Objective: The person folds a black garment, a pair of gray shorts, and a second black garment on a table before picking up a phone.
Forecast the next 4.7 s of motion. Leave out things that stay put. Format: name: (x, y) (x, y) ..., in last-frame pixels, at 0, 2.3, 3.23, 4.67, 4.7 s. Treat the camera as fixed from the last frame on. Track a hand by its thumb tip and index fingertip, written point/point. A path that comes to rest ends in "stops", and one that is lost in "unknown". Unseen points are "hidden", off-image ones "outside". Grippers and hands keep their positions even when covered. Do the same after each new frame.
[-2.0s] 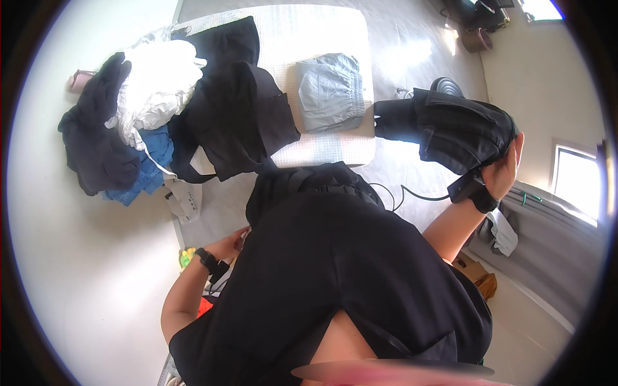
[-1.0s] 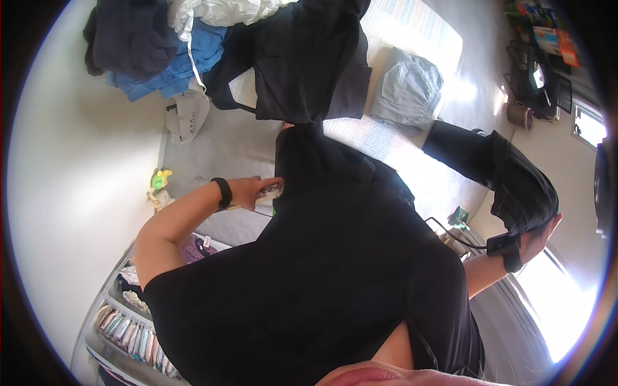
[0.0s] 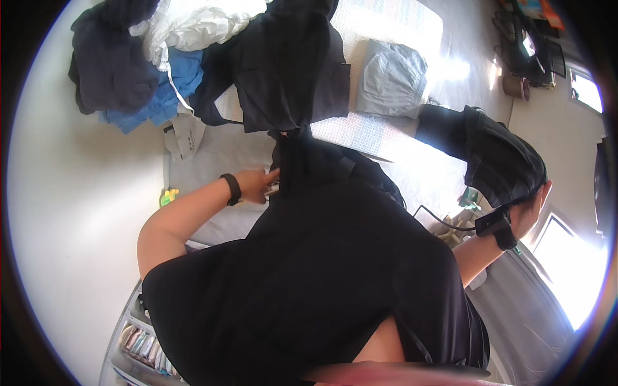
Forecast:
black shorts: (491, 154) (482, 160) (508, 65) (505, 193) (500, 178)
left hand: (262, 192)/(280, 165) (262, 168)/(266, 168) (497, 12)/(495, 9) (532, 139)/(525, 137) (523, 118)/(516, 122)
right hand: (541, 186)/(546, 174) (528, 185)/(532, 171) (561, 117)/(551, 68) (539, 222)/(541, 216) (539, 205)/(540, 198)

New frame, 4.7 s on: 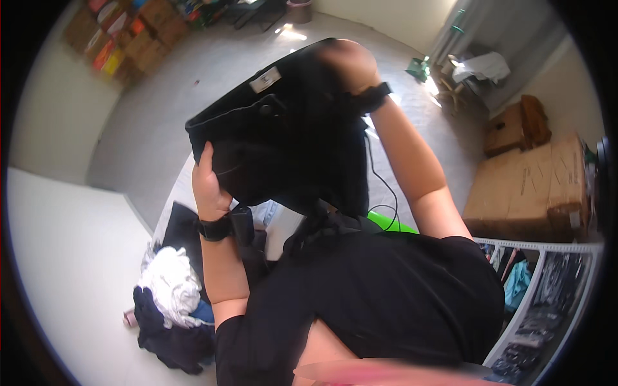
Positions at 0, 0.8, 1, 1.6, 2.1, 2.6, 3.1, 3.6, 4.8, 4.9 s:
black shorts: (285, 135) (264, 201) (264, 203) (264, 202) (266, 203) (265, 202) (264, 204) (262, 205) (261, 218) (258, 217)
left hand: (210, 140)/(225, 133) (245, 236)/(240, 230) (252, 222)/(250, 217) (264, 212)/(260, 212) (263, 212)/(264, 213) (259, 209)/(257, 212) (266, 213)/(264, 218) (263, 217)/(262, 217) (236, 244)/(231, 248) (233, 243)/(228, 248)
right hand: (326, 48)/(325, 42) (263, 216)/(264, 207) (263, 208)/(267, 204) (267, 207)/(268, 205) (267, 212)/(269, 209) (272, 209)/(272, 206) (270, 209)/(271, 206) (267, 211)/(265, 209) (241, 184)/(230, 186) (234, 183)/(222, 187)

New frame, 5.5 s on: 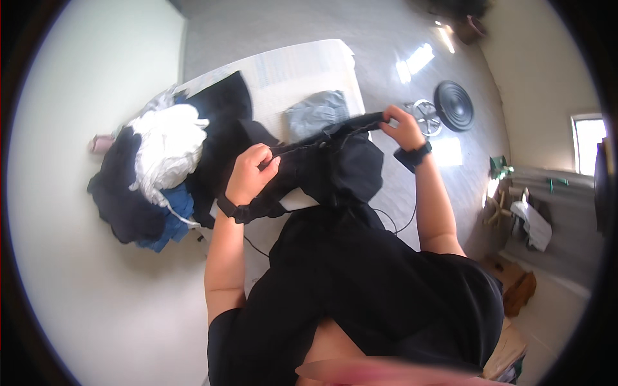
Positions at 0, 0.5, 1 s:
black shorts: (326, 164) (461, 199) (463, 212)
left hand: (278, 154)/(265, 156) (445, 158)/(436, 140) (456, 160)/(437, 147)
right hand: (385, 122)/(388, 115) (520, 232)/(525, 238) (509, 244)/(512, 248)

